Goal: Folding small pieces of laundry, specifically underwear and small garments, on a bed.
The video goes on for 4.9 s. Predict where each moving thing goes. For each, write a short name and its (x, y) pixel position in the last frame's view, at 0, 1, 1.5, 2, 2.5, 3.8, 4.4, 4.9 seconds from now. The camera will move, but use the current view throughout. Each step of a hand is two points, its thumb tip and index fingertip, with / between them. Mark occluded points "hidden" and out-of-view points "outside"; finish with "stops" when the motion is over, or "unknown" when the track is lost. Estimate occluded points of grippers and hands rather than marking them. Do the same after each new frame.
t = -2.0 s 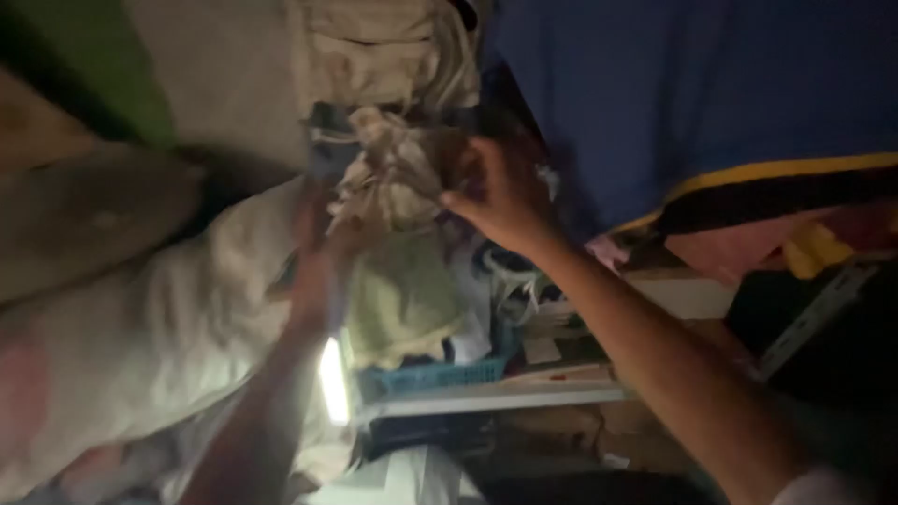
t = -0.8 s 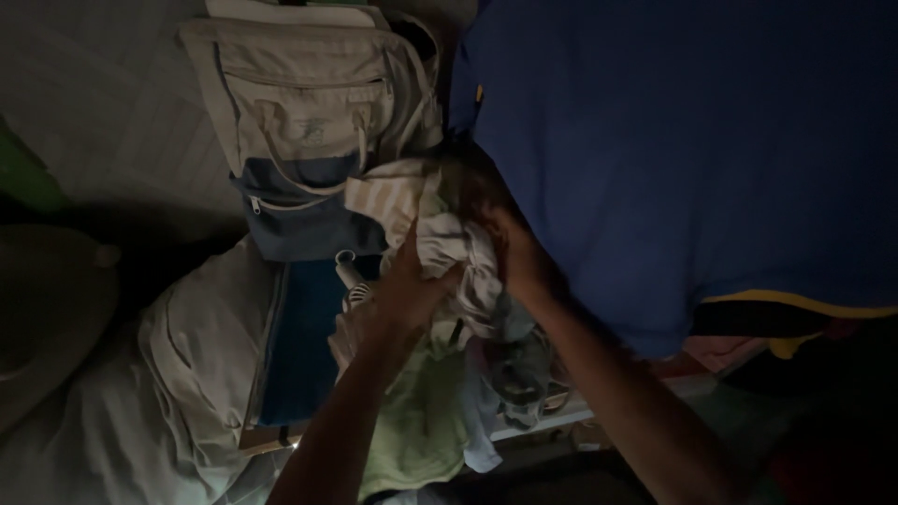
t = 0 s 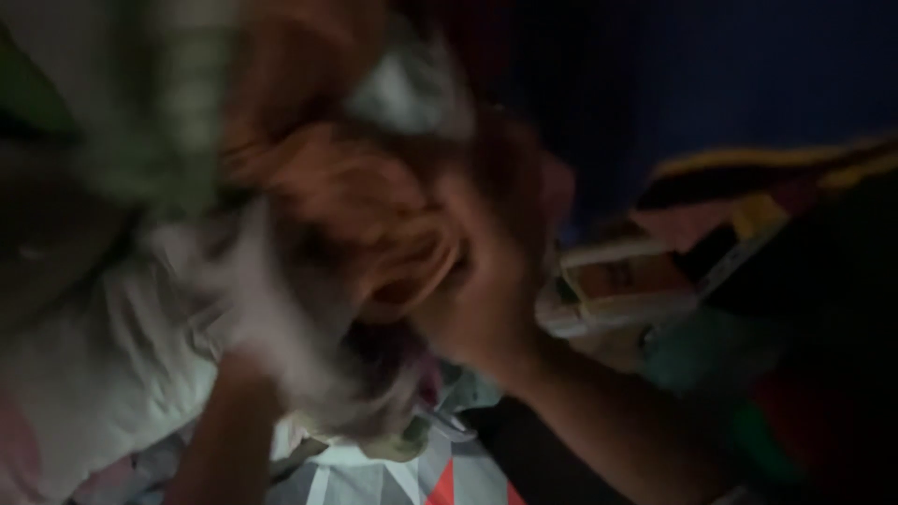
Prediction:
pile of small garments: (323, 224) outside outside stops
orange underwear: (344, 189) outside outside outside outside outside (311, 472) outside
light blue underwear: (407, 87) outside outside stops
left hand: (299, 270)/(275, 230) outside outside outside outside outside outside/(266, 461) outside
right hand: (381, 253)/(397, 206) outside/(313, 486) outside outside outside (317, 427)/(321, 436) (349, 455)/(339, 470) outside

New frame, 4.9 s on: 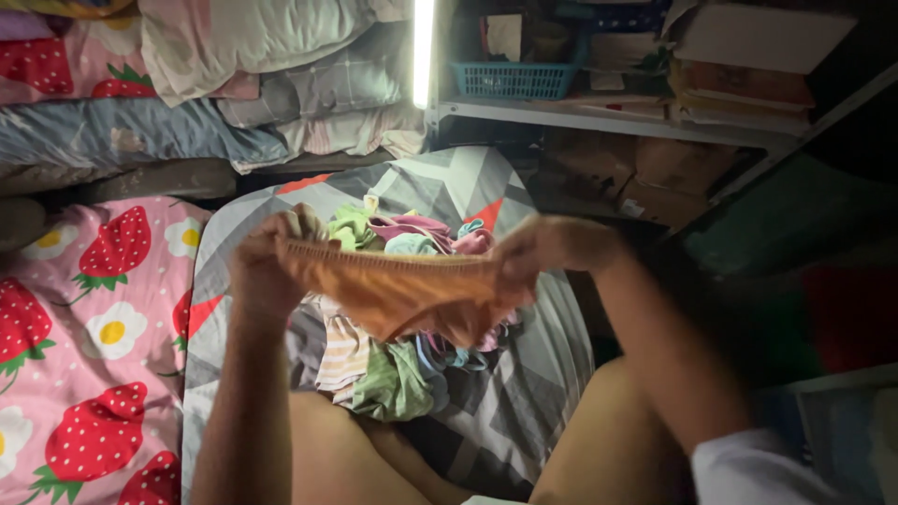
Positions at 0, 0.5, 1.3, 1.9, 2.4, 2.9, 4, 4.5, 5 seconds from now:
orange underwear: (404, 290) (434, 249) (422, 246) (446, 279) (437, 264) (474, 255) (400, 196) (398, 267) (412, 275)
left hand: (279, 243)/(285, 246) (354, 241)/(358, 237) (329, 255)/(332, 249) (427, 208)/(448, 212) (404, 260)/(428, 265) (380, 321)/(383, 299) (306, 230)/(299, 229) (336, 345)/(342, 328) (391, 214)/(408, 197)
right hand: (511, 269)/(497, 273) (509, 247)/(497, 247) (521, 232)/(511, 231) (449, 204)/(449, 189) (470, 221)/(458, 207) (557, 186)/(561, 179) (499, 170)/(491, 164) (493, 288)/(488, 272) (493, 290)/(493, 289)

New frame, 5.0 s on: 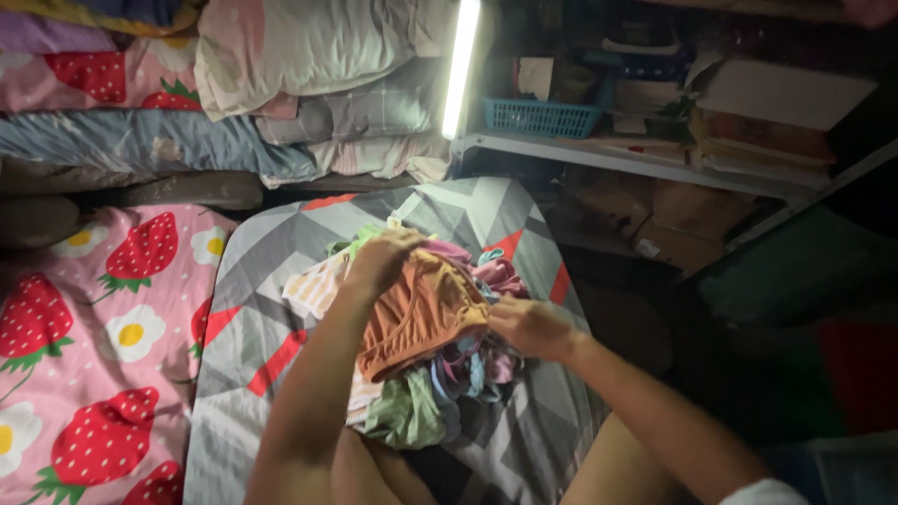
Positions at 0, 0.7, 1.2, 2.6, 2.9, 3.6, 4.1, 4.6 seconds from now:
orange underwear: (421, 311) (426, 290) (414, 312) (419, 298) (417, 297) (411, 292) (411, 295) (418, 281)
left hand: (403, 249)/(421, 234) (384, 250)/(368, 241) (352, 377)/(352, 368) (359, 367)/(356, 368) (360, 345)/(358, 343) (417, 354)/(428, 329) (421, 346)/(432, 323) (417, 316)/(421, 293)
right hand: (502, 332)/(501, 330) (504, 336)/(497, 328) (502, 339)/(503, 329) (499, 313)/(497, 303) (491, 309)/(487, 304) (461, 325)/(458, 318) (463, 313)/(461, 305) (458, 263)/(458, 257)

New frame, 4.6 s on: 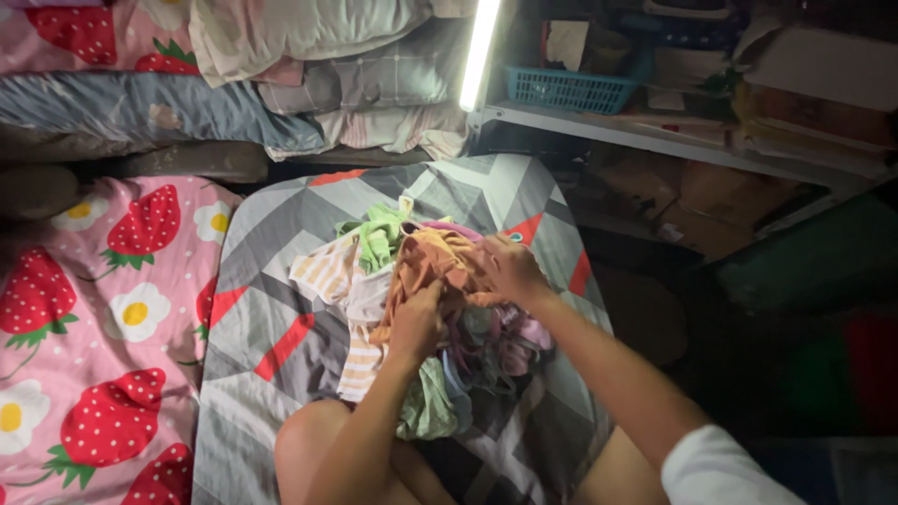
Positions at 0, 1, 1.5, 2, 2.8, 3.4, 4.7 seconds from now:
orange underwear: (438, 271) (441, 262) (426, 269) (443, 267) (473, 254) (469, 292) (451, 292)
left hand: (436, 305)/(441, 283) (441, 298)/(438, 289) (453, 298)/(447, 287) (444, 273)/(429, 252) (456, 260)/(451, 255) (458, 269)/(471, 271) (465, 312)/(461, 279)
right hand: (480, 254)/(480, 248) (470, 310)/(462, 299) (473, 284)/(464, 274) (484, 282)/(474, 268) (502, 261)/(505, 247) (476, 290)/(481, 284) (466, 289)/(478, 286)

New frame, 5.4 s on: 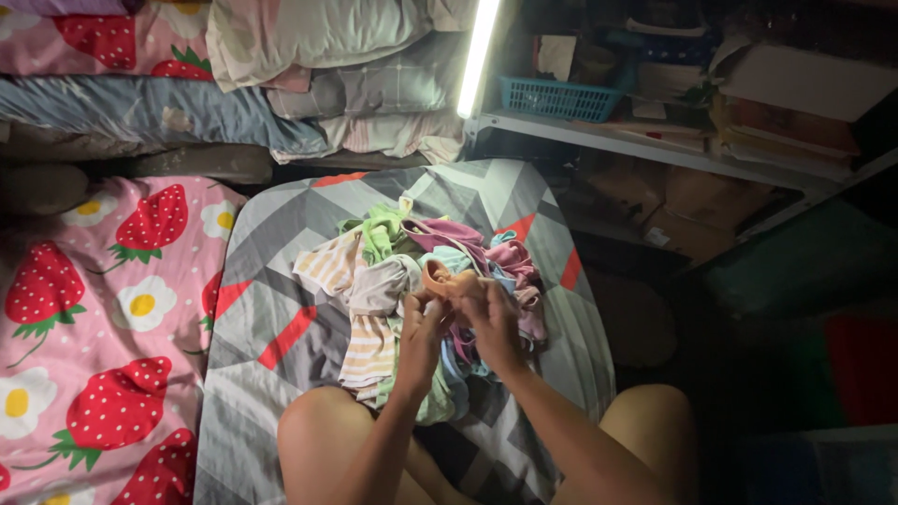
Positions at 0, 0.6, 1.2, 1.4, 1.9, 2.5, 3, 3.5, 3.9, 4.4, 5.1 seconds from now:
orange underwear: (449, 285) (454, 303) (458, 305) (462, 296) (446, 292) (453, 296) (486, 307) (480, 307) (446, 305) (489, 327) (480, 296)
left hand: (439, 309)/(445, 296) (449, 321)/(422, 310) (438, 333)/(442, 321) (432, 320)/(434, 298) (442, 307)/(434, 269) (448, 305)/(427, 301) (477, 343)/(467, 312) (443, 304)/(466, 303) (413, 300)/(434, 297) (496, 378)/(477, 345) (441, 283)/(450, 283)
right hand: (466, 296)/(473, 287) (483, 292)/(477, 290) (487, 290)/(479, 290) (480, 291)/(482, 285) (463, 285)/(461, 287) (463, 312)/(467, 279) (493, 289)/(485, 290) (513, 282)/(504, 289) (470, 319)/(455, 298) (509, 306)/(492, 319) (503, 300)/(495, 296)

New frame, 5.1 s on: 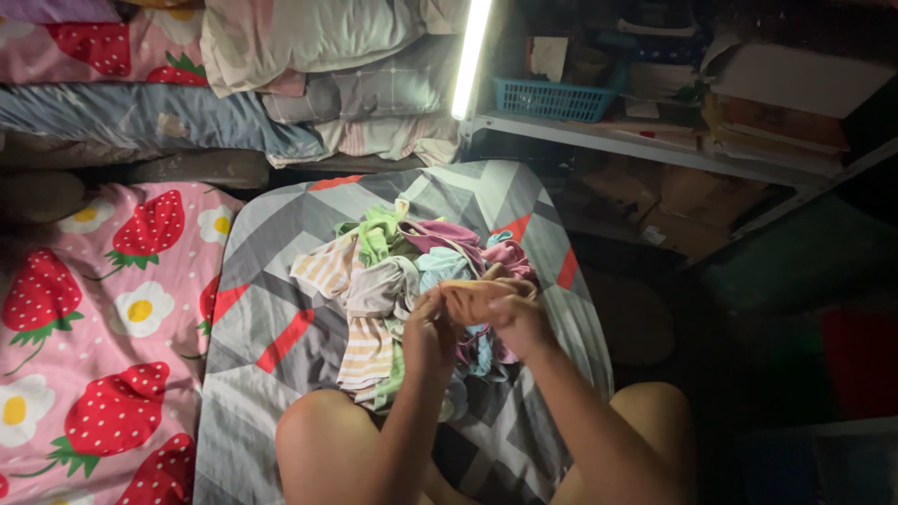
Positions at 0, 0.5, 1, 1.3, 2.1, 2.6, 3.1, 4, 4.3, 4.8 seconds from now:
orange underwear: (474, 300) (463, 282) (429, 295) (457, 273) (463, 272) (448, 263) (423, 258) (229, 383) stops
light blue underwear: (443, 267) (443, 267) (443, 267) (443, 267) (443, 267) (443, 267) (443, 267) (422, 272) (403, 252) (423, 322)
left hand: (436, 287)/(445, 287) (420, 256)/(434, 253) (370, 258)/(390, 260) (402, 245)/(430, 247) (445, 258)/(454, 259) (436, 241)/(438, 249) (412, 230)/(431, 241) (354, 302)/(336, 279) (465, 277)/(449, 269) (453, 273)/(454, 260)
right hand: (499, 303)/(491, 299) (487, 272)/(489, 262) (466, 290)/(458, 284) (490, 247)/(463, 253) (500, 241)/(491, 243) (490, 236)/(483, 242) (474, 234)/(473, 239) (474, 267)/(465, 254) (471, 241)/(474, 237) (483, 263)/(485, 270)

